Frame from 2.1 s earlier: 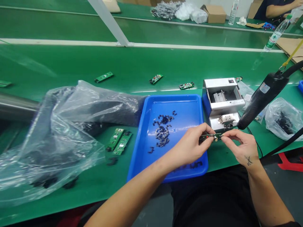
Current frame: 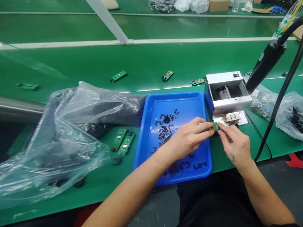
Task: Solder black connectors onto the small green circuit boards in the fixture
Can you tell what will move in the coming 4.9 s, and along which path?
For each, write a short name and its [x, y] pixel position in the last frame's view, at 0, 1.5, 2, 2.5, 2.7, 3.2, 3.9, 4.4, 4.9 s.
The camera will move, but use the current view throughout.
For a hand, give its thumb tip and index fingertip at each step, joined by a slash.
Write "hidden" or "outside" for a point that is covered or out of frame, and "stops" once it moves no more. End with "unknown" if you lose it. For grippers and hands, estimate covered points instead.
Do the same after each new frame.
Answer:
black electric screwdriver: [265, 65] [279, 118] [266, 125] [238, 103] [233, 102] [231, 95] [254, 114] [269, 126] [254, 121]

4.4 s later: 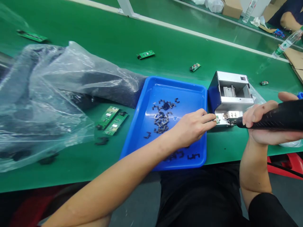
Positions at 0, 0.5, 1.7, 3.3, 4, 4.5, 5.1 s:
black electric screwdriver: [277, 117] [269, 112] [267, 107] hidden [273, 76] stops
small green circuit board: [216, 119] [217, 119] [216, 121] [155, 83] [109, 112] [108, 117] [108, 117]
small green circuit board: [146, 55] [146, 55] [146, 55] [146, 55] [146, 55] [174, 54] [194, 90]
left hand: [204, 124]/[213, 125] [207, 124]/[215, 125] [208, 125]/[214, 126] [158, 86]/[157, 77] [116, 114]/[112, 112] [180, 67]/[176, 61] [189, 95]/[192, 96]

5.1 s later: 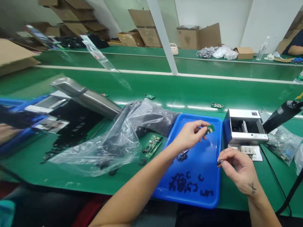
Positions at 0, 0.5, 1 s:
small green circuit board: [207, 129] [220, 156] [220, 155]
small black connector: [220, 162] [230, 160] [229, 159]
left hand: [207, 127]/[210, 127] [222, 156]/[223, 158] [224, 158]/[226, 161]
right hand: [220, 161]/[218, 163] [233, 162]/[232, 164] [234, 162]/[232, 165]

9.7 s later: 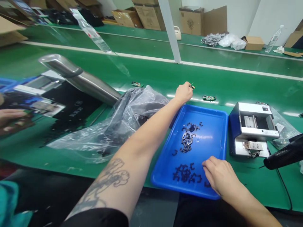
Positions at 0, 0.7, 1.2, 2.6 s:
black electric screwdriver: [285, 156] [285, 156] [285, 156] [296, 147]
small green circuit board: [191, 86] [231, 154] [231, 157] [235, 146]
small black connector: hidden [247, 167] [243, 161] hidden
left hand: [190, 89]/[191, 89] [233, 155]/[235, 157] [234, 158]/[236, 161] [227, 149]/[234, 152]
right hand: [207, 167]/[203, 169] [248, 168]/[250, 170] [244, 164]/[244, 166] outside/[302, 139]

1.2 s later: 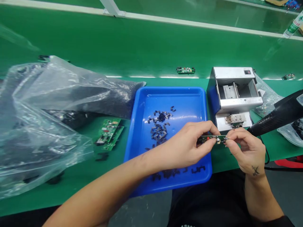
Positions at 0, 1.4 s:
small green circuit board: [212, 139] [216, 125]
left hand: [215, 140]/[218, 142] [208, 130]/[216, 131]
right hand: [227, 142]/[227, 144] [298, 122]/[286, 104]

